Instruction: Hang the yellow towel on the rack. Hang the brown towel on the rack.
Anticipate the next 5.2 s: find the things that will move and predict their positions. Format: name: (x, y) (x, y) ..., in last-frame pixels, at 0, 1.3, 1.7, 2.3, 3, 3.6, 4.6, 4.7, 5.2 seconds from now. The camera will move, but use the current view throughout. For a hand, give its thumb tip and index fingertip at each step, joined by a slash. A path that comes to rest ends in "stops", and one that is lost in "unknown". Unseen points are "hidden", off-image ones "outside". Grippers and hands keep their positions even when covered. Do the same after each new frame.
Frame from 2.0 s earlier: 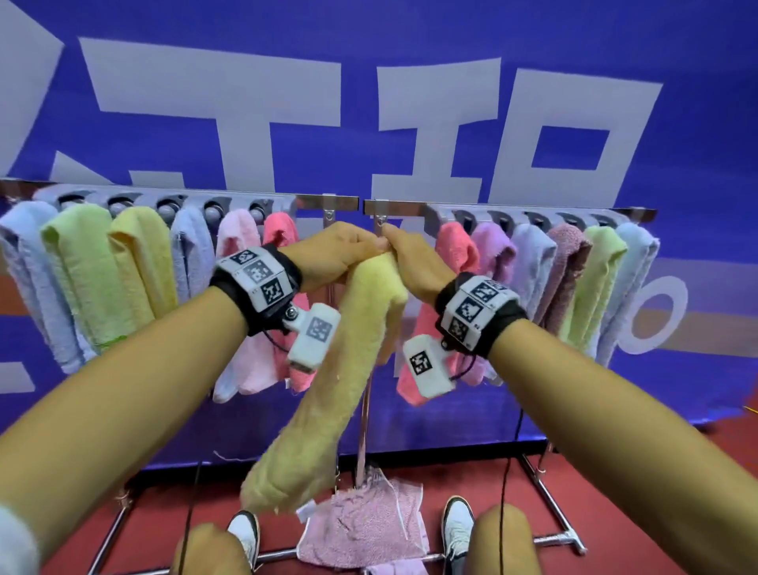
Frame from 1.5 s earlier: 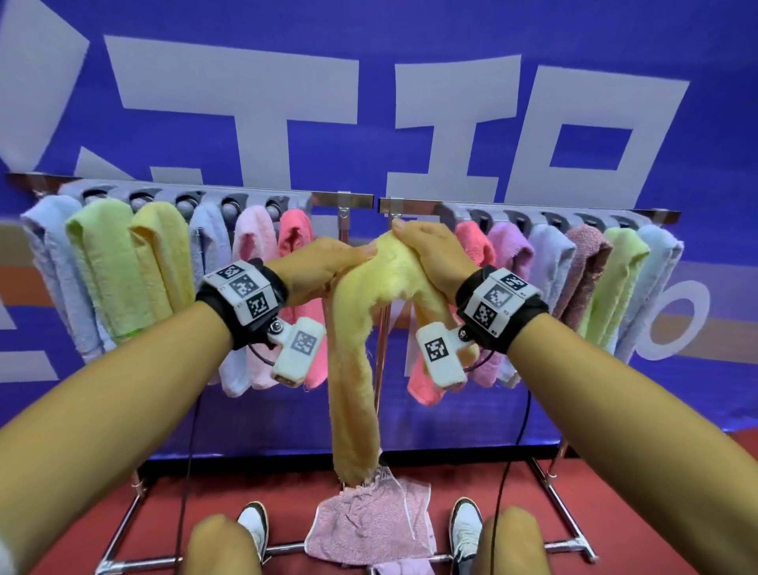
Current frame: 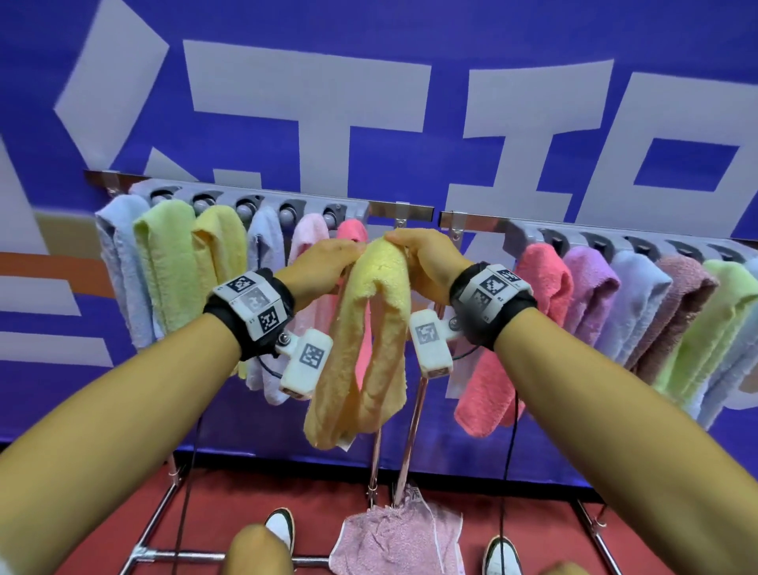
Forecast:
yellow towel: (359, 326) (360, 290) (358, 293) (343, 270) (332, 274) (329, 289) (309, 386) stops
left hand: (370, 247)/(374, 268) (325, 250)/(333, 219) (324, 248)/(340, 218) (312, 320)/(332, 291) (301, 361)/(306, 343) (330, 403)/(330, 390) (407, 499)/(402, 449) (405, 495)/(400, 448) (391, 488)/(383, 452)
right hand: (385, 238)/(373, 249) (366, 241)/(378, 243) (362, 265)/(361, 222) (347, 302)/(359, 245) (346, 334)/(329, 297) (369, 339)/(353, 284) (416, 504)/(414, 451) (418, 508)/(416, 456) (402, 534)/(398, 494)

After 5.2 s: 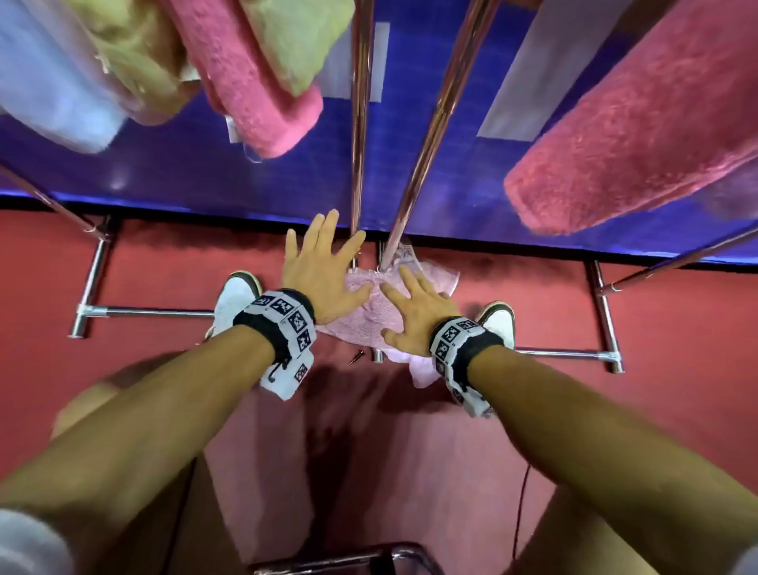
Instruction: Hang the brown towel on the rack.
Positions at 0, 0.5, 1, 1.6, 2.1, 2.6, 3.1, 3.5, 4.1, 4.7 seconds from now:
pinkish-brown leaf-patterned towel: (377, 311) (377, 311) (399, 282) (360, 279) (348, 300) (375, 300) (372, 312) (372, 298) (377, 310) (378, 304)
left hand: (371, 285)/(360, 231) (365, 288)/(353, 242) (347, 295)/(341, 249) (364, 295)/(351, 299) (359, 286)/(330, 273) (372, 302)/(365, 290) (366, 301)/(364, 289) (359, 287)/(362, 276) (363, 330)/(364, 328) (386, 307)/(366, 287)
right hand: (384, 332)/(383, 282) (364, 319)/(362, 287) (366, 309)/(370, 296) (380, 294)/(377, 283) (382, 298)/(386, 294) (379, 299)/(383, 279) (375, 313)/(384, 308) (386, 312)/(382, 304) (394, 322)/(380, 311) (383, 298)/(390, 300)

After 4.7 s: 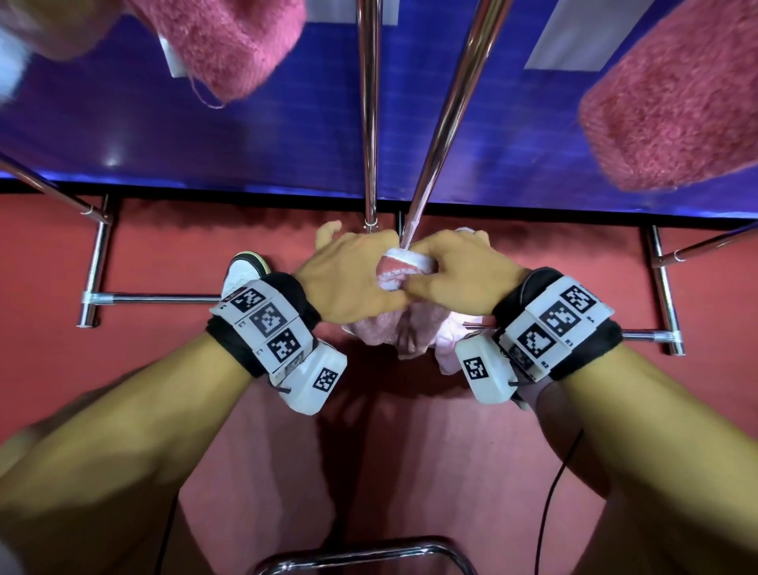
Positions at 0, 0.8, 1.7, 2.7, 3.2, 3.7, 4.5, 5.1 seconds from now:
pinkish-brown leaf-patterned towel: (400, 311) (392, 289) (362, 374) hidden hidden hidden hidden hidden
left hand: (410, 299)/(384, 273) (338, 240)/(338, 237) (123, 263)/(82, 259) unknown
right hand: (405, 285)/(415, 288) (452, 267)/(464, 271) (559, 314)/(645, 325) unknown

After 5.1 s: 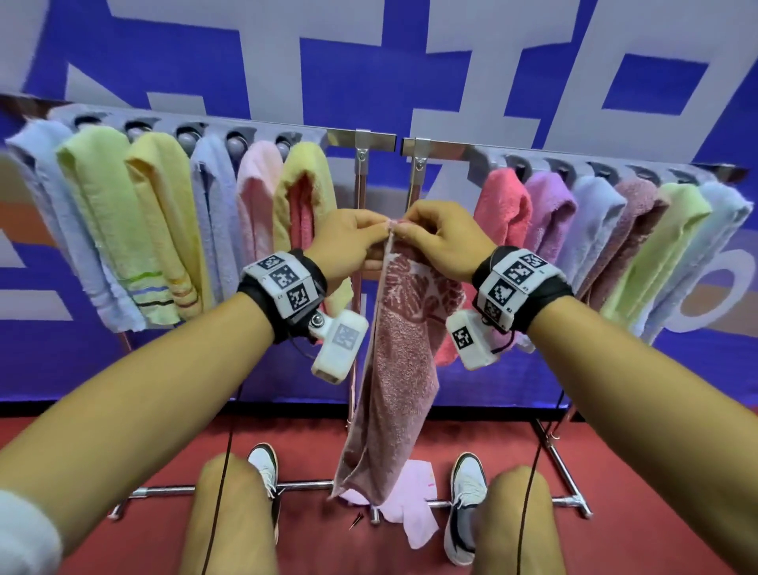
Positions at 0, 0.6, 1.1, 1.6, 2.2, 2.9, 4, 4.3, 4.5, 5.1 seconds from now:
pinkish-brown leaf-patterned towel: (397, 362) (384, 374) (382, 369) (376, 368) (355, 372) (385, 338) (389, 344) (392, 359) (390, 368) (392, 370)
left hand: (390, 225)/(399, 228) (385, 236)/(400, 238) (393, 235)/(402, 237) (367, 220)/(376, 219) (343, 233)/(355, 237) (335, 209)/(338, 221) (355, 217)/(353, 229) (396, 238)/(388, 251) (401, 233)/(400, 240) (398, 241)/(406, 234)
right hand: (394, 224)/(401, 235) (396, 236)/(402, 248) (392, 232)/(397, 242) (400, 264)/(422, 273) (424, 298)/(431, 311) (437, 227)/(450, 225) (451, 225)/(456, 220) (422, 238)/(417, 235) (413, 247)/(406, 236) (418, 236)/(410, 227)

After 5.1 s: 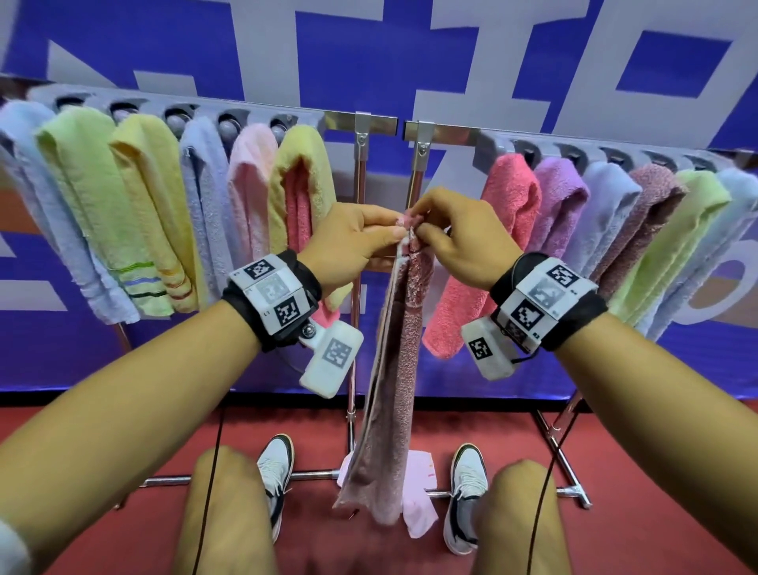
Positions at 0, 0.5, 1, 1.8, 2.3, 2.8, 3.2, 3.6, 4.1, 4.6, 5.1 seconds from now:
pinkish-brown leaf-patterned towel: (393, 368) (384, 358) (383, 368) (379, 352) (370, 365) (413, 359) (401, 325) (396, 292) (361, 304) (359, 309) (388, 293)
left hand: (400, 231)/(408, 224) (397, 220)/(405, 219) (407, 233)/(408, 213) (381, 245)/(388, 221) (389, 252)/(390, 240) (383, 225)/(388, 214) (416, 233)/(409, 220) (410, 260)/(405, 261) (361, 292)/(374, 289) (399, 263)/(404, 257) (385, 246)/(386, 257)
right hand: (421, 226)/(413, 216) (397, 223)/(403, 217) (399, 214)/(414, 212) (424, 260)/(432, 251) (411, 262)/(421, 258) (416, 214)/(445, 180) (414, 174)/(393, 175) (451, 134)/(443, 151) (469, 192)/(466, 189) (369, 209)/(359, 233) (400, 194)/(413, 203)

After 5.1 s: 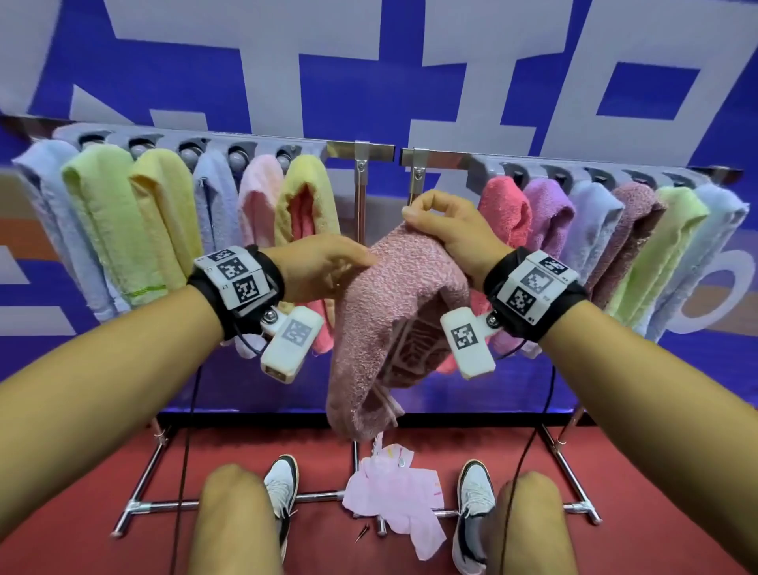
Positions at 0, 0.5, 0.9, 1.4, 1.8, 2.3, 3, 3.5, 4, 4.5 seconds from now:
pinkish-brown leaf-patterned towel: (391, 308) (384, 318) (418, 271) (495, 227) (499, 231) (493, 222) (486, 226) (483, 238) (492, 237) (492, 238)
left hand: (387, 265)/(388, 275) (397, 264)/(392, 254) (428, 215)/(443, 232) (489, 182)/(502, 198) (476, 200)/(482, 210) (493, 174)/(498, 181) (485, 172)/(491, 168) (487, 171)/(491, 171) (491, 177)/(488, 186) (477, 236)/(485, 184)
right hand: (399, 217)/(412, 225) (374, 243)/(387, 267) (445, 184)/(433, 220) (521, 173)/(515, 184) (520, 200)/(526, 201) (531, 172)/(529, 176) (524, 178)/(522, 179) (525, 184)/(515, 183) (519, 215)/(505, 188) (525, 221)/(512, 195)

